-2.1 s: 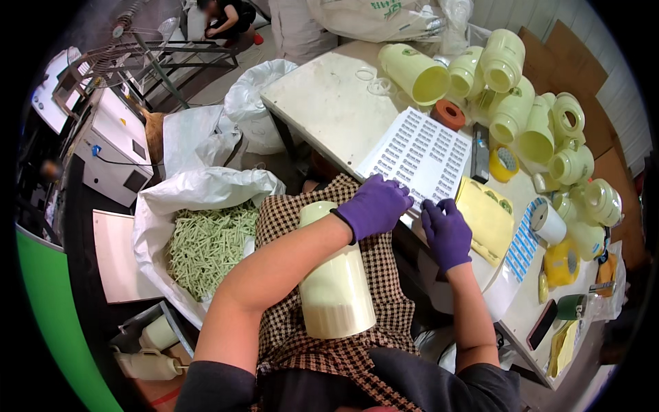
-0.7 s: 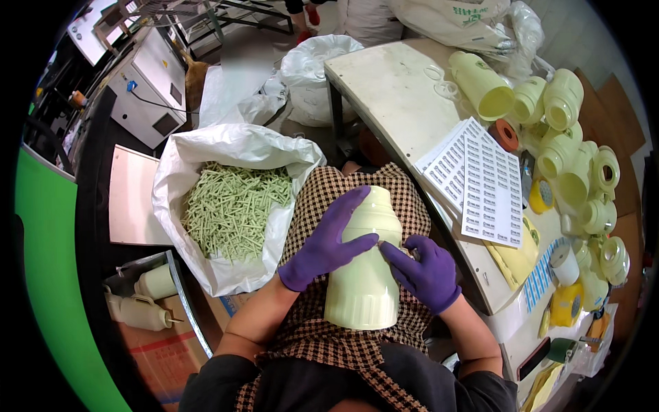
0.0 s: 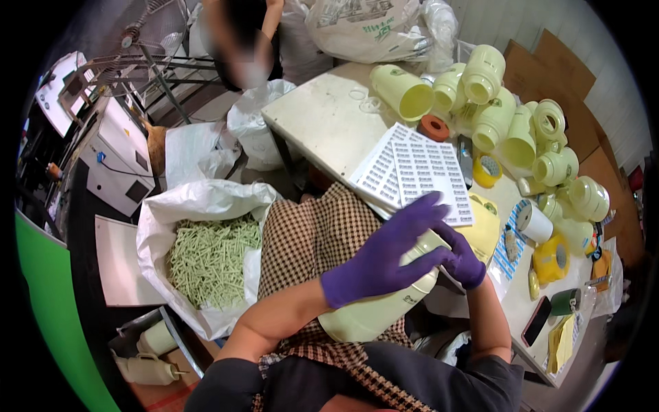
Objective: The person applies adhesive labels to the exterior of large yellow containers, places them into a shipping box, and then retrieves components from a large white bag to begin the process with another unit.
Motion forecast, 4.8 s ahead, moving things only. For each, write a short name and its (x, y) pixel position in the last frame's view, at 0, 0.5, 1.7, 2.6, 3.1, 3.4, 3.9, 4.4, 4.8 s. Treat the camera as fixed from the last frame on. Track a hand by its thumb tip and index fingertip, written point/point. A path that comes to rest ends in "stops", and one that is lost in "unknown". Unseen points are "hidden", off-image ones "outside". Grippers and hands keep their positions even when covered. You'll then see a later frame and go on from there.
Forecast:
pale yellow plastic jug shell: (383, 294) (537, 93) (541, 216) (541, 216) (533, 209) (608, 194) hidden hidden hidden
white printed label sheet: (432, 180) (432, 180) (406, 173) stops
blank yellow backing sheet: (482, 227) (482, 227) (474, 200) hidden hidden hidden hidden hidden hidden
left hand: (437, 255)/(445, 211) (369, 254)/(376, 236) (394, 230)/(397, 209) (285, 271)/(291, 260) (265, 248)/(270, 236) (267, 244)/(272, 232) (258, 268)/(260, 257) (179, 363)/(183, 367) (172, 324)/(158, 329)
right hand: (431, 252)/(424, 216) (535, 113)/(535, 108) (490, 215)/(487, 218) (420, 311)/(417, 297) (543, 242)/(551, 232) (599, 219)/(613, 216) (572, 148)/(583, 138) unknown

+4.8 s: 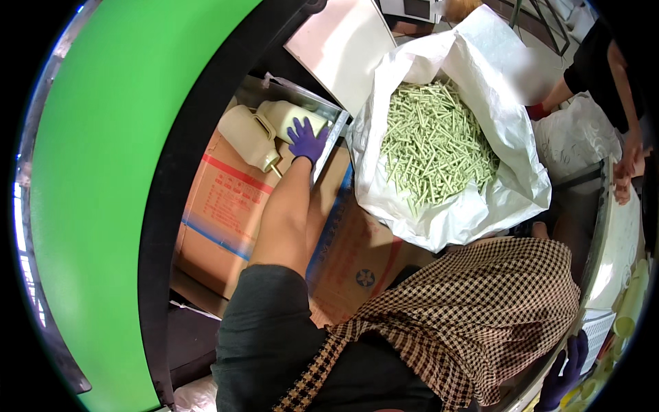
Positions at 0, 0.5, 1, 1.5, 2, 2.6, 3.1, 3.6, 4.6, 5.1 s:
pale yellow plastic jug shell: (295, 122) (237, 124) (195, 254) (438, 220) (499, 313) (500, 299) (520, 254) (503, 218) (522, 283) (534, 299)
pale yellow plastic jug shell: (248, 137) (232, 171) (309, 388) stops
white plastic gasket ring: hidden hidden hidden hidden hidden hidden hidden (622, 274) (534, 304) (524, 331)
pale yellow plastic sprue: hidden hidden hidden (516, 133) (466, 318) (484, 295) (504, 258) hidden hidden hidden
left hand: (325, 133)/(305, 118) (207, 143)/(214, 118) (198, 257)/(188, 256) (373, 219)/(379, 194) (434, 299)/(474, 227) (484, 313)/(504, 269) (492, 249)/(509, 202) (473, 219)/(482, 202) (491, 300)/(521, 238) (501, 306)/(540, 251)
right hand: (566, 355)/(573, 338) (549, 351)/(551, 334) (533, 347)/(535, 332) (532, 337)/(551, 276) (464, 315)/(502, 270) (456, 311)/(476, 292) (482, 300)/(506, 273) (606, 277)/(610, 273) (518, 323)/(528, 318) (506, 344)/(518, 335)

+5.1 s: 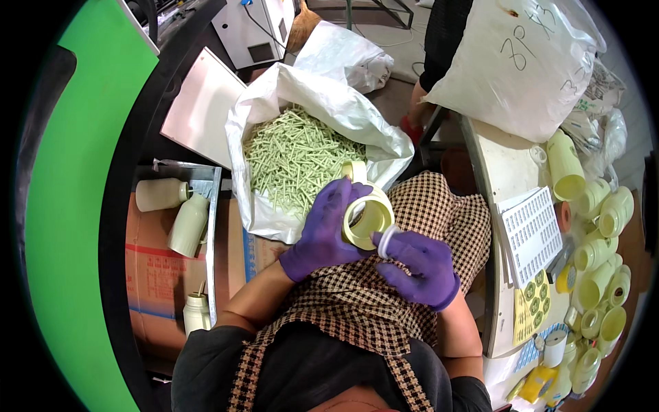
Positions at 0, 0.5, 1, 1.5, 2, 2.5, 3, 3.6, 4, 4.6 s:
pale yellow plastic jug shell: (364, 211) (351, 206) (386, 217) (441, 253) (437, 250) (436, 253) (432, 252) (437, 252) stops
small blue and white sticker: hidden hidden hidden hidden (513, 344) (482, 239) (468, 228) (465, 224) (468, 228) (470, 229)
left hand: (376, 242)/(349, 177) (383, 256)/(384, 202) (381, 257)/(393, 226) (382, 298)/(394, 306) (383, 289)/(393, 295) (392, 293)/(406, 310) (389, 292)/(403, 309) (394, 298)/(411, 314) stops
right hand: (383, 262)/(381, 248) (378, 247)/(375, 237) (377, 278)/(378, 260) (513, 353)/(523, 351) (512, 344)/(515, 345) (493, 243)/(492, 241) (468, 231)/(474, 228) (471, 216)/(464, 226) (477, 222)/(467, 228) (479, 223)/(468, 228)

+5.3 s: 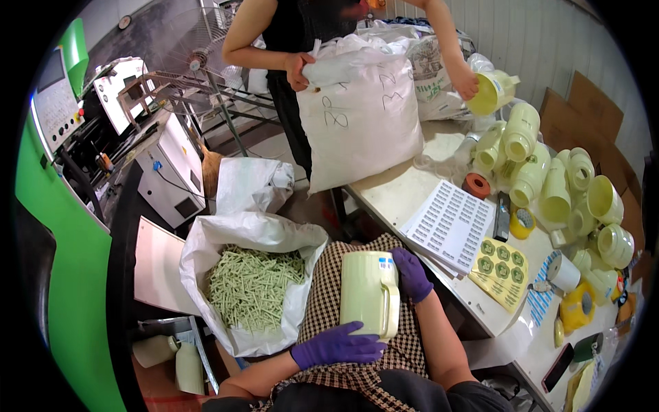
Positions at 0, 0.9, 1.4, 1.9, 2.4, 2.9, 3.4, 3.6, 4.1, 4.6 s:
white sack of plastic rings: (360, 115) (360, 115) (360, 115) (360, 115) (360, 115) (360, 115) (398, 101) (397, 102) (414, 111) (415, 133)
left hand: (361, 349)/(382, 354) (359, 360)/(373, 346) (374, 368)/(386, 358) (350, 371)/(370, 363) (312, 348)/(314, 344) (392, 208)/(391, 194) (352, 161)/(386, 166) (353, 165)/(381, 158) (343, 148)/(343, 146) (359, 133)/(353, 125)
right hand: (393, 252)/(385, 259) (382, 336)/(381, 313) (384, 337)/(381, 315) (390, 335)/(377, 314) (424, 343)/(425, 313) (486, 236)/(500, 213) (434, 101)/(446, 74) (446, 113)/(452, 82) (467, 121)/(448, 78) (496, 160)/(488, 150)

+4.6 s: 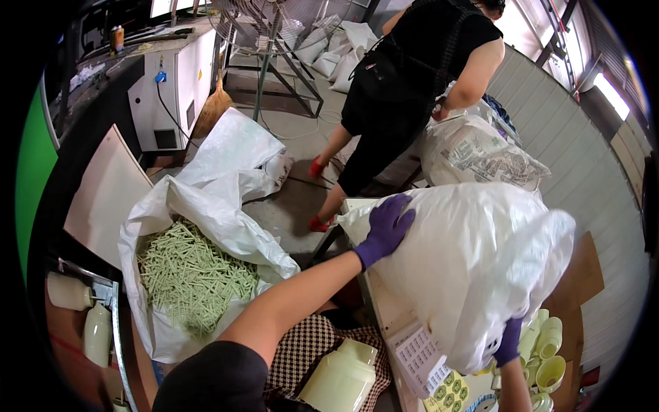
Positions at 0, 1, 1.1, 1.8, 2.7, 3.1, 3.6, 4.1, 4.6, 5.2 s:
white sack of plastic rings: (468, 263) (462, 254) (452, 251) (457, 239) (486, 235) (486, 233) (470, 231) (463, 259) (462, 268) (469, 276)
white plastic gasket ring: hidden (462, 329) (452, 330) (369, 387) stops
left hand: (413, 216)/(408, 198) (405, 225)/(399, 196) (431, 269)/(435, 227) (439, 315)/(448, 305) (455, 293)/(452, 285) (460, 284)/(452, 276) (460, 281)/(448, 276) (460, 289)/(453, 288) (454, 334)/(455, 330) (423, 331)/(429, 331)
right hand: (505, 316)/(502, 299) (448, 305)/(457, 286) (451, 309)/(458, 289) (450, 276)/(472, 255) (513, 274)/(495, 265) (522, 243)/(517, 228) (500, 285)/(490, 273) (490, 336)/(495, 321) (496, 339)/(501, 327) (507, 339)/(511, 327)

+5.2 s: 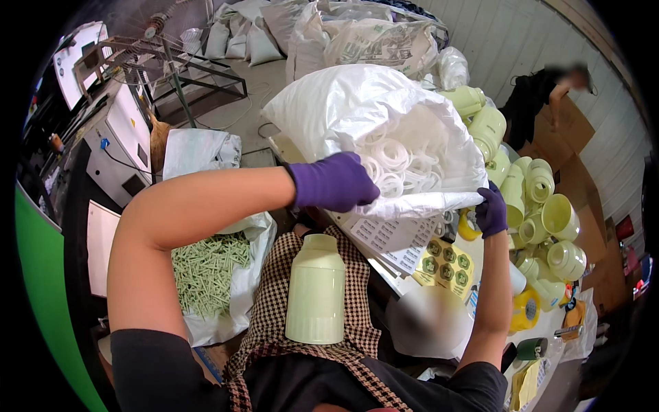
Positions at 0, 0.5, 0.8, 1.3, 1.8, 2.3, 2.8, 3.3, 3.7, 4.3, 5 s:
pale yellow plastic jug shell: (316, 290) (316, 290) (316, 290) (316, 290) (316, 290) (297, 311) (269, 319) (275, 312) (292, 315) (297, 310) (314, 308)
white sack of plastic rings: (381, 139) (363, 136) (355, 125) (351, 127) (353, 134) (361, 149) stops
white plastic gasket ring: (366, 289) (366, 289) (366, 289) (366, 289) (366, 289) (366, 289) (366, 289) (379, 282) (393, 274) hidden hidden
left hand: (349, 200)/(358, 200) (327, 183)/(302, 151) (329, 154)/(303, 147) (298, 151)/(300, 142) (308, 196)/(305, 184) (300, 256)/(299, 253) (236, 279)/(243, 269) (246, 272)/(258, 264) (277, 271)/(286, 263) (288, 262)/(292, 257) (309, 248)/(311, 239)
right hand: (481, 191)/(483, 179) (402, 181)/(428, 148) (368, 162)/(389, 133) (360, 167)/(380, 139) (395, 185)/(395, 174) (422, 218)/(420, 206) (347, 306)/(352, 297) (340, 314)/(341, 312) (389, 290)/(393, 287) (400, 302)/(400, 288) (438, 262)/(445, 247)

